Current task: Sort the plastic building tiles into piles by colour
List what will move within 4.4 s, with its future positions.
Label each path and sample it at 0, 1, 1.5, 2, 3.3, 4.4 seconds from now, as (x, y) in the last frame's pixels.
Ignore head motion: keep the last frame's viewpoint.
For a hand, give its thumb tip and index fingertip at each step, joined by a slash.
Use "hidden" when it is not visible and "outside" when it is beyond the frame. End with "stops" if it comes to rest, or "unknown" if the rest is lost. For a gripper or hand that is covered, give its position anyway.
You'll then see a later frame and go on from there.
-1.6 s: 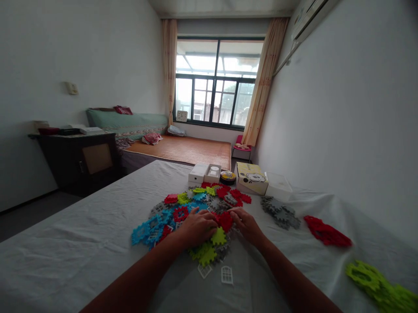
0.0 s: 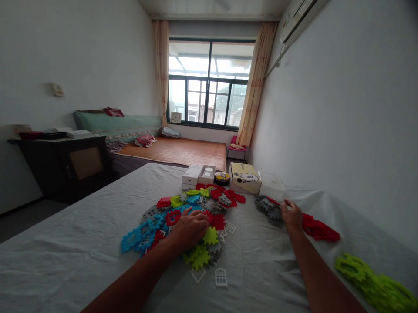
grey gear tile: hidden (225, 213) (248, 204) (270, 204) (265, 204) (265, 204)

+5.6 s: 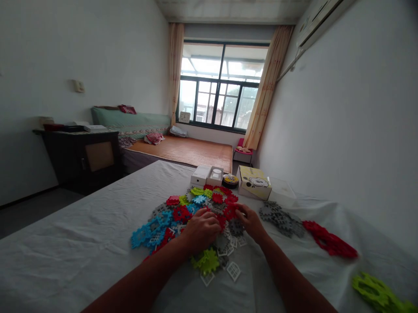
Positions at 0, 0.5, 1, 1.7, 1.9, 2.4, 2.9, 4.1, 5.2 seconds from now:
red gear tile: (231, 211) (235, 213) (319, 230) hidden hidden hidden hidden hidden hidden
grey gear tile: (236, 227) (236, 227) (236, 227) (236, 227) (236, 227) (241, 224) (275, 209) hidden hidden
grey square tile: hidden hidden hidden hidden hidden (236, 235) (236, 235) (248, 228) hidden
left hand: (219, 233)/(220, 234) (217, 228)/(217, 231) (217, 228)/(217, 232) (216, 229)/(218, 233) (213, 226)/(213, 230) (212, 225)/(211, 228) (212, 224)/(210, 228) (209, 220)/(210, 223) (210, 221)/(211, 224)
right hand: (235, 211)/(233, 204) (243, 209)/(242, 210) (326, 227)/(323, 223) (307, 216)/(305, 210) (264, 209)/(260, 207) (240, 229)/(235, 218) (280, 207)/(279, 203) (250, 224)/(248, 217) (259, 211)/(256, 204)

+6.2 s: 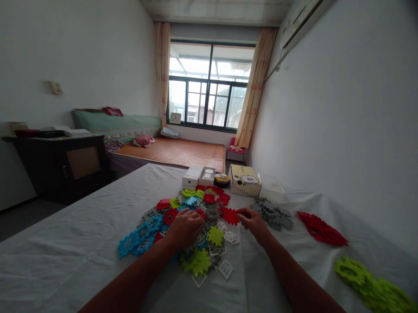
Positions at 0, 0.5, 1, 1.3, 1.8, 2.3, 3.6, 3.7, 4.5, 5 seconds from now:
red gear tile: (229, 216) (269, 204) (268, 205) (268, 205) (266, 204) (313, 218) hidden hidden hidden hidden
red gear tile: (226, 213) (226, 213) (224, 213) (227, 216) (228, 216) (228, 216) (271, 205) (271, 205) (272, 205) hidden
right hand: (238, 213)/(237, 213) (275, 209)/(273, 202) (230, 222)/(226, 212) (236, 217)/(234, 212) (269, 207)/(265, 203) (312, 214)/(310, 208) (273, 204)/(274, 200) (247, 210)/(242, 208) (272, 207)/(271, 204) unknown

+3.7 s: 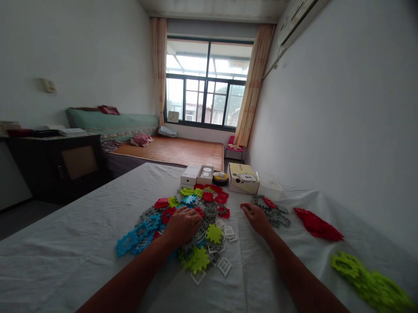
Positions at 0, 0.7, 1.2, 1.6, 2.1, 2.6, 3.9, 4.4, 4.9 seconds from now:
red square tile: (223, 211) (223, 211) (223, 211) (223, 211) (223, 211) (235, 222) hidden hidden hidden
grey toothed frame tile: hidden (224, 210) (224, 210) (222, 211) (248, 201) (253, 202) hidden hidden hidden
white window tile: (229, 233) (229, 233) (229, 233) (229, 233) (229, 233) (229, 233) (231, 232) (235, 230) (241, 229)
left hand: (201, 221)/(202, 225) (202, 222)/(203, 225) (201, 221)/(204, 224) (196, 216)/(198, 217) (197, 217)/(199, 219) (197, 217)/(199, 218) (213, 249)/(218, 240) (204, 231)/(207, 230) (204, 223)/(207, 224)
right hand: (245, 208)/(241, 206) (270, 205)/(269, 201) unknown

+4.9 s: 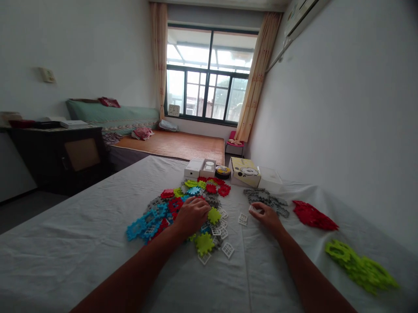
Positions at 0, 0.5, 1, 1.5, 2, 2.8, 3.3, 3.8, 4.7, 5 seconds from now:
white window tile: (243, 219) (244, 217) (244, 220) (247, 220) (252, 218) stops
lime green gear tile: (214, 216) (214, 216) (214, 216) (214, 216) (214, 216) (221, 216) (289, 218) hidden hidden hidden
grey square tile: hidden hidden hidden hidden hidden hidden (214, 223) (236, 210) (264, 193) hidden
left hand: (209, 212)/(211, 212) (209, 213)/(212, 214) (207, 212)/(210, 213) (206, 209)/(209, 210) (206, 209)/(209, 209) (212, 222)/(216, 223) (211, 218)/(214, 220) (200, 208)/(203, 210) (205, 216)/(207, 219) (202, 213)/(202, 217)
right hand: (251, 212)/(251, 209) (242, 218)/(240, 212) (240, 225)/(238, 219) (243, 221)/(241, 217) (251, 214)/(250, 209) (219, 228)/(217, 214) (293, 217)/(290, 215) (299, 226)/(299, 229) (261, 191)/(261, 189) (245, 200)/(243, 199)

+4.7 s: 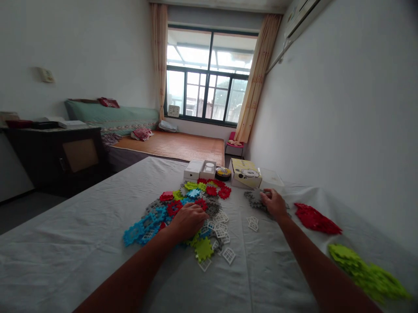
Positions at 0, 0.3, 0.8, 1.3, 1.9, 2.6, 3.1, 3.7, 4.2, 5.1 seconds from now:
white window tile: (223, 217) (223, 217) (223, 221) (220, 221) (220, 221) (220, 221) (220, 221) (223, 219) (249, 224) hidden
white window tile: hidden hidden hidden hidden hidden (231, 222) (248, 222) (253, 222) hidden hidden
left hand: (205, 220)/(208, 223) (202, 217)/(202, 221) (221, 244)/(221, 237) (206, 224)/(204, 227) (162, 190)/(162, 191) (167, 192)/(166, 195) (176, 198)/(177, 197) stops
right hand: (262, 194)/(263, 191) (246, 203)/(244, 202) (224, 226)/(226, 221) (232, 223)/(230, 219) (236, 221)/(234, 221) (228, 224)/(226, 220) (243, 213)/(241, 214) (221, 225)/(217, 216) (247, 212)/(243, 210) (225, 224)/(224, 224)

